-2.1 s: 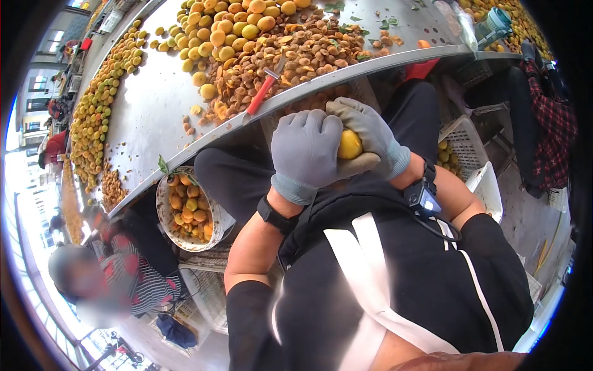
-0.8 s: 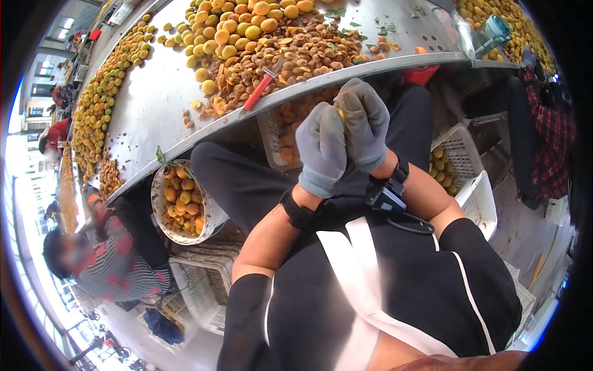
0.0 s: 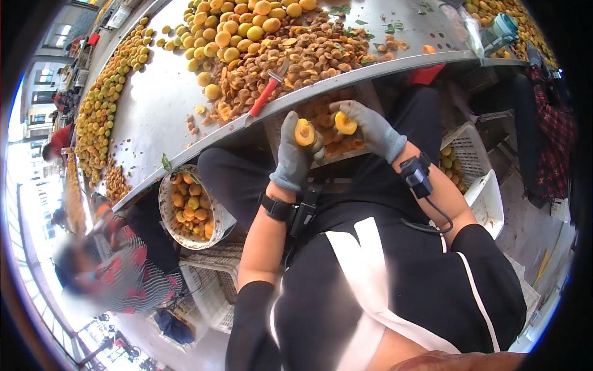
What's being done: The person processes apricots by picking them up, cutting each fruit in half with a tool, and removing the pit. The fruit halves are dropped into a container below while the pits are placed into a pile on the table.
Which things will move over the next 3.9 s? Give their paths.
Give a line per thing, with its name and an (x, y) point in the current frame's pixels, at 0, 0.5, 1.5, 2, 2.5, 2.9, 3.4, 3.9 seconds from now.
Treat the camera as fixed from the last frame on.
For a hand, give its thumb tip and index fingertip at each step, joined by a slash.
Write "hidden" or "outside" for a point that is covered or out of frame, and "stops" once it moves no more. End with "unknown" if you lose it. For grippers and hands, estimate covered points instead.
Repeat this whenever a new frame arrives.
red-handled pitting knife: (269, 90) (269, 84) (256, 93) (277, 118) (280, 144) (299, 141) (290, 126) (310, 121)
yellow apricot: (346, 122) (348, 114) (328, 125) (338, 162) (328, 197) hidden hidden hidden
left hand: (290, 112)/(312, 132) (283, 96)/(281, 109) (269, 102)/(264, 100) (305, 134)/(298, 125) (313, 161)/(319, 152) (330, 156)/(335, 149) (320, 137)/(324, 126) (321, 136)/(328, 123)
right hand: (342, 104)/(332, 103) (351, 102)/(342, 105) (311, 124)/(306, 114) (325, 152)/(319, 155) (314, 185)/(305, 195) (318, 183)/(314, 165) (323, 166)/(321, 153) (334, 160)/(328, 151)

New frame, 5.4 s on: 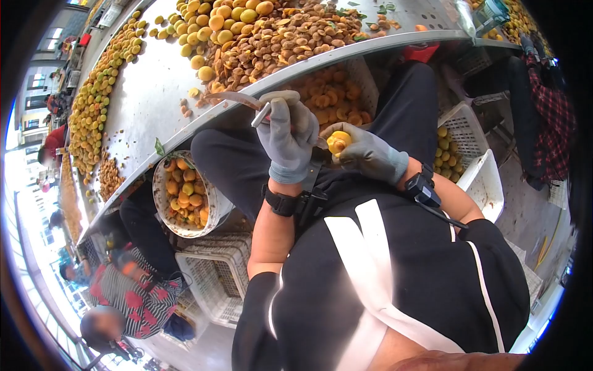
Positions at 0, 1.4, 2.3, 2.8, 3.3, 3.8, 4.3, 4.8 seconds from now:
red-handled pitting knife: (269, 111) (271, 109) (269, 108) (268, 95) (267, 96) (281, 94) (258, 95) (249, 96)
yellow apricot: (339, 143) (335, 154) (329, 142) (329, 125) (325, 128) (327, 128) (324, 122) (324, 121)
left hand: (276, 103)/(295, 97) (288, 92)/(306, 93) (289, 87)/(301, 89) (280, 71)/(294, 74) (278, 76)/(286, 79) (299, 73)/(309, 76) (270, 73)/(286, 74) (260, 70)/(272, 70)
right hand: (336, 149)/(325, 141) (337, 153)/(321, 146) (310, 138)/(306, 126) (332, 110)/(325, 111) (324, 112)/(314, 119) (315, 112)/(305, 112) (316, 135)/(315, 110) (326, 97)/(313, 111)

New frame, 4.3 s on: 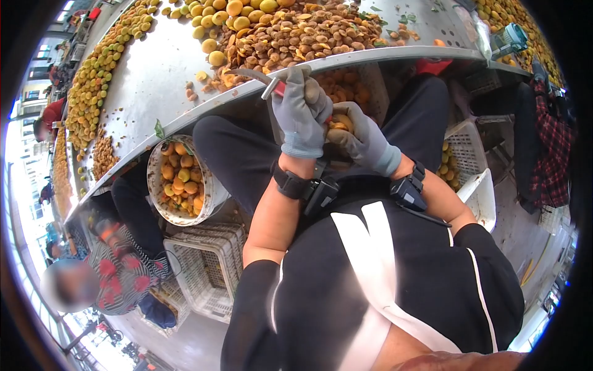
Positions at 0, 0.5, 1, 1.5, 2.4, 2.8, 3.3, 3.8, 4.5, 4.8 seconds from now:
red-handled pitting knife: (277, 87) (268, 87) (225, 101) (228, 97) (286, 92) (293, 95) (329, 111) (334, 114) (340, 101) (342, 105)
yellow apricot: (340, 124) (338, 123) (336, 102) (315, 97) hidden hidden hidden hidden hidden hidden
orange apricot: hidden hidden hidden hidden outside (313, 61) (352, 78) (373, 95) (376, 88) (376, 91)
left hand: (293, 67)/(309, 70) (283, 62)/(295, 64) (235, 84)/(251, 81) (239, 85)/(249, 87) (301, 94)/(302, 92) (300, 94)/(292, 91) (340, 123)/(346, 120) (331, 124)/(327, 107) (330, 110)/(330, 99) (335, 120)/(334, 106)
right hand: (330, 136)/(332, 111) (343, 99)/(329, 111) (336, 77)/(324, 95) (303, 84)/(301, 92) (293, 3)/outside (308, 70)/(299, 48) (346, 88)/(340, 69) (360, 112)/(361, 80) (364, 87)/(370, 73) (362, 87)/(367, 77)

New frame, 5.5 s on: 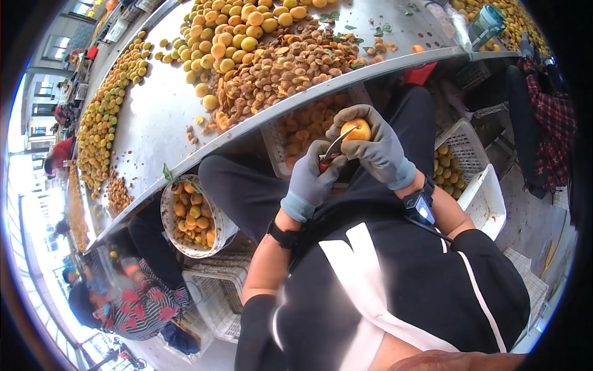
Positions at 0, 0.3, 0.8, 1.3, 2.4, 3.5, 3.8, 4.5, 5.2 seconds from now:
red-handled pitting knife: (326, 158) (327, 158) (332, 152) (330, 151) (321, 146) (321, 149) (320, 147) (321, 148) (312, 151)
orange apricot: (356, 132) (356, 133) (355, 129) (349, 122) (333, 130) (337, 130) (336, 130) (334, 127) (345, 134)
left hand: (344, 161)/(333, 150) (338, 162)/(328, 150) (346, 159)/(333, 146) (338, 156)/(329, 148) (323, 154)/(315, 144) (330, 153)/(320, 146) (323, 152)/(317, 145) (327, 153)/(321, 140) (325, 158)/(322, 153)
right hand: (345, 145)/(344, 115) (343, 149)/(344, 118) (343, 146)/(341, 117) (350, 123)/(341, 110) (343, 123)/(332, 125) (331, 140)/(331, 121) (338, 129)/(329, 126) (341, 137)/(326, 119) (343, 127)/(338, 122)

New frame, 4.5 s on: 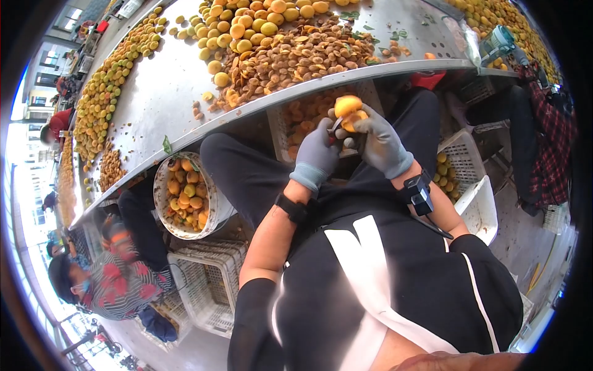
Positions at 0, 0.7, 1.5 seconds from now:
red-handled pitting knife: (332, 134) (322, 135) (316, 135)
orange apricot: (350, 111) (357, 122) (351, 128)
left hand: (336, 139)/(332, 126) (335, 144)/(331, 139) (332, 141)/(331, 137)

